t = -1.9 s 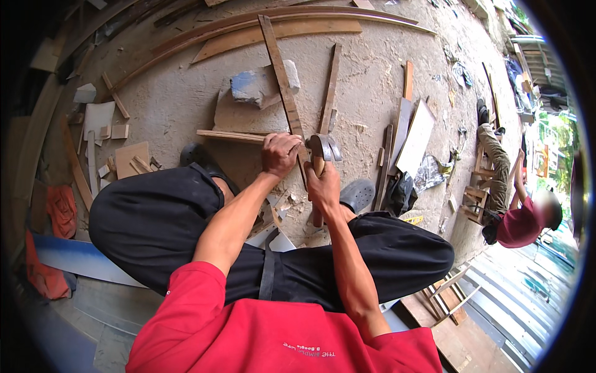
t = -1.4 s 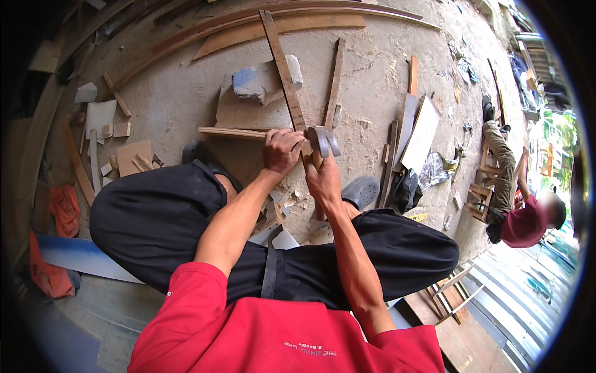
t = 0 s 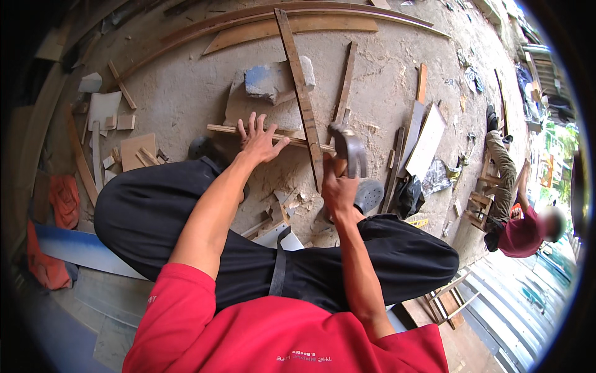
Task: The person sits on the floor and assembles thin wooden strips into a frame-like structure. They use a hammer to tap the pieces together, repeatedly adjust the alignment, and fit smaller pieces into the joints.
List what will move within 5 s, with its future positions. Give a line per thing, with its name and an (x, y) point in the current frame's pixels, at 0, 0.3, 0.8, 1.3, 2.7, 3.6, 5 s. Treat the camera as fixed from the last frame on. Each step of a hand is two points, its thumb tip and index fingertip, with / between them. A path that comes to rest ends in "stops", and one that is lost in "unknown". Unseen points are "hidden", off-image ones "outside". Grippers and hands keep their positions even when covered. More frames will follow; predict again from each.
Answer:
claw hammer with wooden handle: (345, 159) (340, 158) (342, 158) (340, 159) (333, 156) (341, 161) (333, 149)
left hand: (286, 141)/(273, 127) (286, 139)/(273, 130) (295, 132)/(283, 122) (315, 120)/(294, 119) (311, 111)/(297, 120) stops
right hand: (326, 157)/(330, 156) (322, 163)/(326, 162) (329, 161)/(334, 156) (326, 166)/(331, 160) (321, 165)/(326, 165) (328, 171)/(330, 162) (328, 166)/(330, 155)

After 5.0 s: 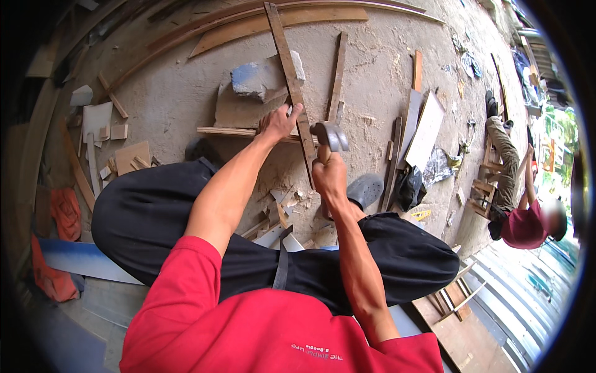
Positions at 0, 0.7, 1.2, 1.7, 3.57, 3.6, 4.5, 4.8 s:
claw hammer with wooden handle: (327, 146) (320, 149) (334, 160) (321, 150) (323, 165) (323, 167) (332, 139) (343, 152)
right hand: (322, 165)/(324, 152) (316, 164)/(316, 153) (319, 168)/(320, 155) (315, 167)/(318, 157) (327, 179)/(332, 162) (325, 178)/(333, 161) (332, 146)/(344, 139) (336, 154)/(333, 166)

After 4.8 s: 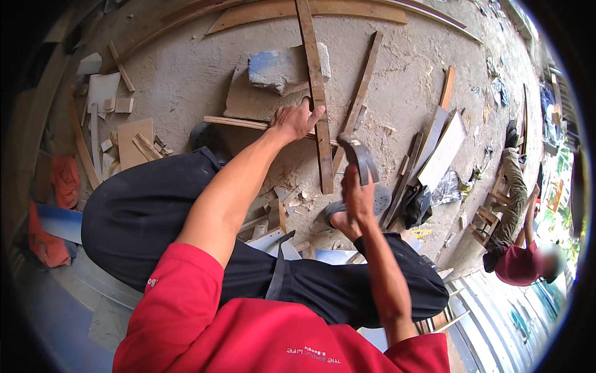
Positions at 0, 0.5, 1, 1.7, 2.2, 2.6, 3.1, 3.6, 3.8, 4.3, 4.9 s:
claw hammer with wooden handle: (358, 164) (340, 163) (341, 155) (346, 166) (336, 152) (333, 156) (394, 216) (357, 180) stops
long dark wooden strip: (317, 88) (318, 83) (316, 84) (319, 82) (316, 83) (316, 83) (313, 89) (304, 89) stops
left hand: (324, 108)/(302, 113) (324, 106)/(306, 109) (323, 106)/(304, 111) (324, 105)/(306, 110) (322, 107)/(306, 111) (321, 106)/(305, 110) (328, 130)/(298, 115) (307, 123)/(295, 118) (316, 112)/(289, 95) (314, 114)/(279, 89) (317, 106)/(307, 112)
right hand: (350, 165)/(345, 176) (337, 160)/(326, 176) (341, 152)/(330, 174) (334, 164)/(327, 174) (330, 149)/(325, 173) (328, 150)/(324, 175) (375, 220)/(377, 228) (340, 187)/(340, 190) (339, 182)/(337, 187) (339, 187)/(337, 192) (340, 186)/(340, 191)

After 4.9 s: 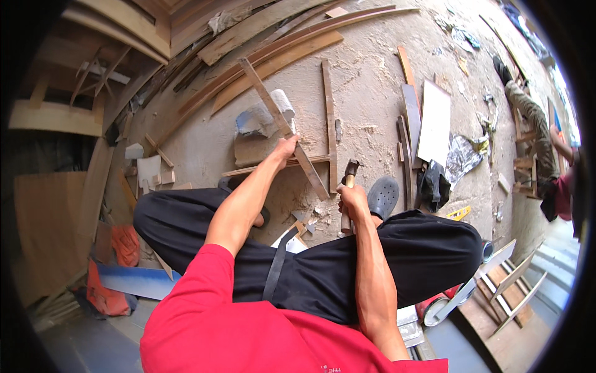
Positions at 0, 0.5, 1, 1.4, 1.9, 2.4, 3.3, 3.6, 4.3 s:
claw hammer with wooden handle: (349, 182) (349, 187) (350, 191) (347, 193) (345, 193) (345, 192) (343, 190) stops
left hand: (299, 135)/(298, 144) (303, 134)/(308, 141) (309, 128)/(308, 141) (307, 136)/(298, 153) (303, 135)/(292, 146) (308, 143)/(295, 153) (312, 168)/(301, 168) (310, 170)/(299, 167) (294, 132)/(290, 135)
right hand: (339, 189)/(341, 194) (334, 193)/(341, 196) (336, 200)/(341, 203) (332, 202)/(337, 203) (330, 200)/(333, 201) stops

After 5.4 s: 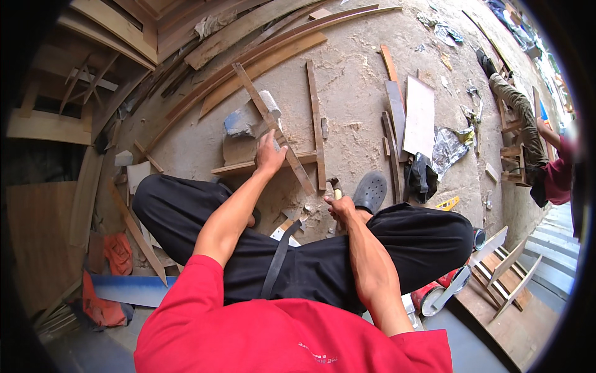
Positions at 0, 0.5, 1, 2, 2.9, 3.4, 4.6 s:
claw hammer with wooden handle: (337, 194) (336, 171) (314, 172) (313, 184) (303, 175) (302, 167) (326, 165)
left hand: (285, 145)/(273, 132) (292, 161)/(289, 156) (304, 124)/(325, 134) (304, 139)/(310, 147) (283, 133)/(291, 145) (291, 158)/(290, 144) (278, 152)/(280, 160)
right hand: (325, 198)/(332, 208) (329, 177)/(331, 178) (304, 184)/(313, 177) (301, 193)/(304, 185) (290, 192)/(296, 188) (283, 191)/(291, 197) (317, 171)/(322, 178)

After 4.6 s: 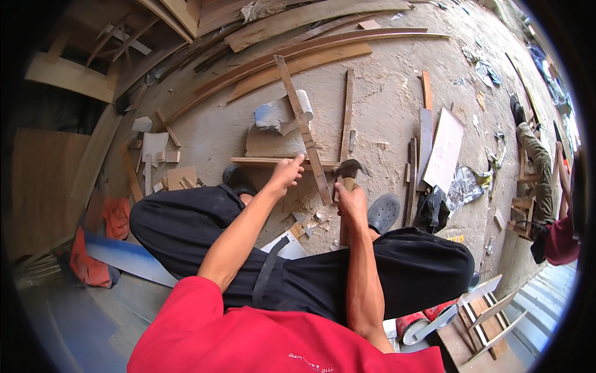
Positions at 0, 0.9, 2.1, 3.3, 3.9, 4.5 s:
claw hammer with wooden handle: (347, 179) (348, 192) (351, 199) (360, 194) (367, 201) (364, 196)
long dark wooden strip: (304, 129) (285, 127) (256, 82) (280, 77) (293, 88) (299, 113)
light plywood board: (279, 162) (278, 163) (291, 131) (273, 146) (286, 152) (285, 168)
left hand: (303, 155)/(301, 163) (313, 158)/(312, 174) (260, 137)/(281, 150) (331, 172)/(326, 163) (264, 148)/(265, 148) (268, 159)/(268, 161)
right hand: (337, 183)/(341, 190) (339, 189)/(339, 195) (345, 206)/(345, 207) (348, 171)/(337, 184) (357, 163)/(345, 185) (321, 188)/(336, 190)

